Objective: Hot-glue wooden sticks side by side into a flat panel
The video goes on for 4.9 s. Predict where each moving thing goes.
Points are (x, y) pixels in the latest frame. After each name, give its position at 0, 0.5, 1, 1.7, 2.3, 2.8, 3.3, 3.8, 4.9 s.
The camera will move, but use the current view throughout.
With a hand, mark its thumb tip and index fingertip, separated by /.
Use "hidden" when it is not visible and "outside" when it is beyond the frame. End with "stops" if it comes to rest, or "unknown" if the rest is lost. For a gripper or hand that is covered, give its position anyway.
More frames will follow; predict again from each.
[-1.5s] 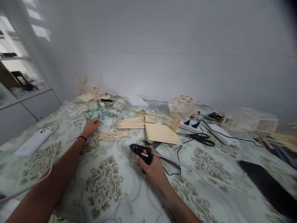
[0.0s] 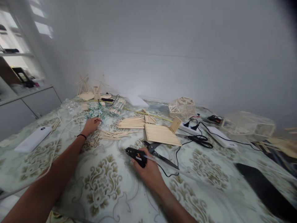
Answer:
black hot glue gun: (137, 155) (140, 155) (142, 153) (150, 147) (151, 149) (150, 151) (148, 152) (155, 153) (144, 169)
thin wooden stick: (99, 116) (103, 113) (107, 111) (134, 151) (136, 162) (135, 169) (134, 172) (128, 157) (124, 154)
right hand: (133, 160)/(136, 155) (134, 158)/(140, 155) (136, 155)/(144, 154) (143, 147)/(148, 140) (140, 149)/(146, 144) (138, 152)/(144, 145) (136, 154)/(143, 147) (145, 155)/(152, 156) (136, 177)/(138, 168)

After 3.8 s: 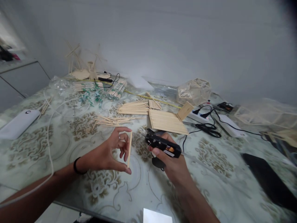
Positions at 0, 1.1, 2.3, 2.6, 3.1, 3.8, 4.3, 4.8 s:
black hot glue gun: (162, 144) (151, 165) (153, 161) (153, 159) (155, 157) (158, 156) (159, 155) (160, 154)
thin wooden stick: (130, 149) (126, 147) (128, 150) (129, 151) (129, 153) (130, 155) (130, 157) (130, 158)
left hand: (133, 176)/(133, 135) (129, 177)/(128, 130) (128, 184)/(131, 133) (130, 185)/(132, 135) (128, 188)/(133, 136) (127, 192)/(134, 138) (128, 195)/(135, 139) (127, 197)/(136, 141)
right hand: (150, 147)/(157, 147) (141, 175)/(142, 161) (142, 168)/(144, 158) (144, 165)/(146, 157) (144, 161)/(147, 155) (146, 159)/(148, 153) (147, 157)/(149, 153) (148, 155)/(150, 151)

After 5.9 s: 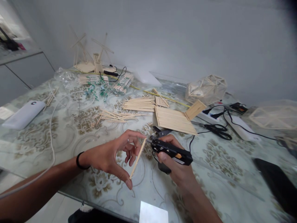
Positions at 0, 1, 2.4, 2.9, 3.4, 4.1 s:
black hot glue gun: (172, 151) (172, 150) (142, 147) (143, 149) stops
thin wooden stick: (138, 159) (138, 158) (98, 100) (103, 107) (114, 119) (139, 149)
left hand: (133, 198)/(147, 140) (133, 199)/(147, 141) (105, 118)/(96, 88) (110, 126)/(100, 93) (119, 144)/(111, 101) (139, 178)/(143, 132)
right hand: (158, 151)/(159, 147) (160, 151)/(159, 146) (150, 153)/(145, 149) (105, 123)/(105, 118) unknown

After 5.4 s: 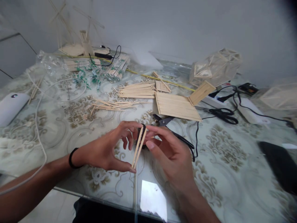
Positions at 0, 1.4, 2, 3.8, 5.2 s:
left hand: (134, 175)/(145, 127) (134, 180)/(144, 127) (135, 178)/(144, 126) (131, 170)/(138, 130) (138, 176)/(142, 126)
right hand: (146, 141)/(146, 128) (133, 174)/(143, 124) (132, 175)/(142, 123) (280, 141)/(286, 149) (157, 149)/(152, 158)

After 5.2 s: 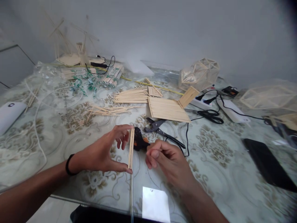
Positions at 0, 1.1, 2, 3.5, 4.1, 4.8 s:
thin wooden stick: (130, 148) (134, 155) (135, 157) (136, 170) (148, 148) (145, 147)
thin wooden stick: (132, 149) (136, 155) (137, 157) (137, 171) (148, 151) (145, 149)
left hand: (132, 176)/(134, 129) (134, 183)/(141, 131) (133, 184)/(141, 134) (128, 202)/(148, 149) (128, 154)/(130, 157) (126, 147)/(121, 151)
right hand: (148, 149)/(145, 158) (131, 183)/(141, 131) (132, 181)/(140, 135) (145, 150)/(145, 146) (165, 147)/(166, 145) (162, 150)/(168, 150)

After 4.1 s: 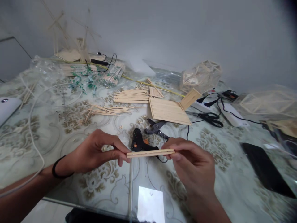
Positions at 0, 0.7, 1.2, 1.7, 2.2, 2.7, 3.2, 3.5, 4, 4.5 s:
thin wooden stick: (150, 152) (147, 150) (149, 151) (148, 150) (143, 158) (143, 168) (134, 179) (133, 178) (136, 176) (137, 175)
thin wooden stick: (150, 155) (147, 153) (149, 155) (148, 153) (144, 161) (144, 171) (136, 181) (135, 181) (137, 178) (138, 177)
left hand: (129, 158)/(131, 160) (127, 149)/(122, 154) (128, 152)/(123, 154) (129, 151)/(124, 153) (126, 166)/(121, 166) (127, 160)/(121, 167) (122, 205)/(152, 155) (120, 205)/(152, 156) (121, 206)/(154, 156) (125, 203)/(153, 154)
right hand: (169, 151)/(169, 149) (164, 154)/(172, 155) (166, 156)/(173, 155) (165, 153)/(171, 152) (161, 154)/(163, 152) (159, 158)/(161, 157) (148, 161)/(147, 160) (147, 161)/(147, 159) (148, 159)/(146, 156) (149, 161)/(145, 158)

